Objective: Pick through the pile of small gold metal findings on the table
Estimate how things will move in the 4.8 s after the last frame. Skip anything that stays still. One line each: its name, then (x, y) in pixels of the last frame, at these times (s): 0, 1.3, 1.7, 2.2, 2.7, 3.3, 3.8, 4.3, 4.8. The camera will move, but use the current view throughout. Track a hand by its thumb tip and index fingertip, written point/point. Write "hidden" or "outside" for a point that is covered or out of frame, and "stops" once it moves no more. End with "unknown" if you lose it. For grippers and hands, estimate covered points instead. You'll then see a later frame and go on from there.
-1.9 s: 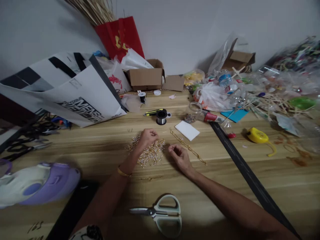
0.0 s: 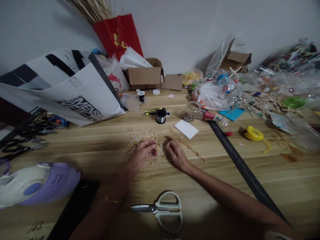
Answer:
left hand: (157, 146)/(157, 144) (155, 143)/(155, 142) (160, 144)/(160, 142) (157, 146)/(157, 143) (158, 144)/(158, 142) (163, 145)/(164, 145) (164, 144)/(169, 144) (161, 146)/(167, 143) (166, 154)/(166, 156)
right hand: (167, 146)/(166, 149) (158, 144)/(158, 148) (166, 150)/(167, 153) (164, 152)/(163, 155) (169, 151)/(169, 154) (174, 150)/(175, 154) stops

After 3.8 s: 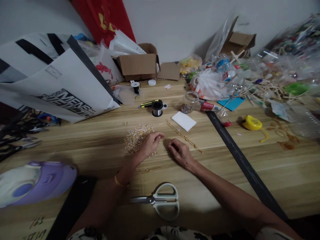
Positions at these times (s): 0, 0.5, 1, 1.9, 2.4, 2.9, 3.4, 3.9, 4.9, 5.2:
left hand: (160, 137)/(165, 138) (157, 140)/(164, 137) (162, 148)/(162, 150) (163, 157)/(161, 161) (144, 150)/(146, 153) (142, 150)/(143, 151) (144, 151)/(144, 151) (142, 151)/(143, 150) stops
right hand: (170, 146)/(168, 147) (171, 145)/(170, 147) (171, 145)/(170, 146) (171, 145)/(170, 147) (170, 145)/(170, 147) (169, 145)/(169, 148) (169, 146)/(169, 148) (169, 146)/(169, 148) (164, 152)/(166, 154) (162, 150)/(163, 152)

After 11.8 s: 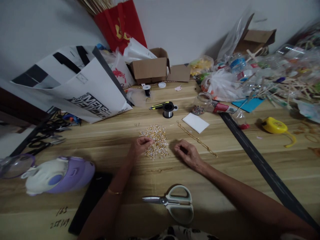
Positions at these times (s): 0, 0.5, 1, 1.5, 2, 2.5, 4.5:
left hand: (154, 142)/(153, 143) (153, 144)/(154, 144) (153, 145)/(154, 147) (153, 144)/(153, 147) (153, 143)/(153, 147) (151, 144)/(152, 147) (194, 160)/(197, 161)

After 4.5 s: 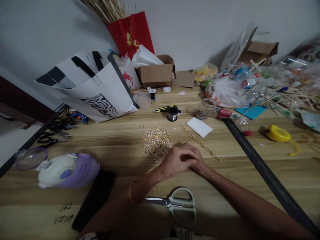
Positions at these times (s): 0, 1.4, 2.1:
left hand: (199, 161)/(202, 163) (157, 148)/(161, 147) (158, 153)/(158, 154)

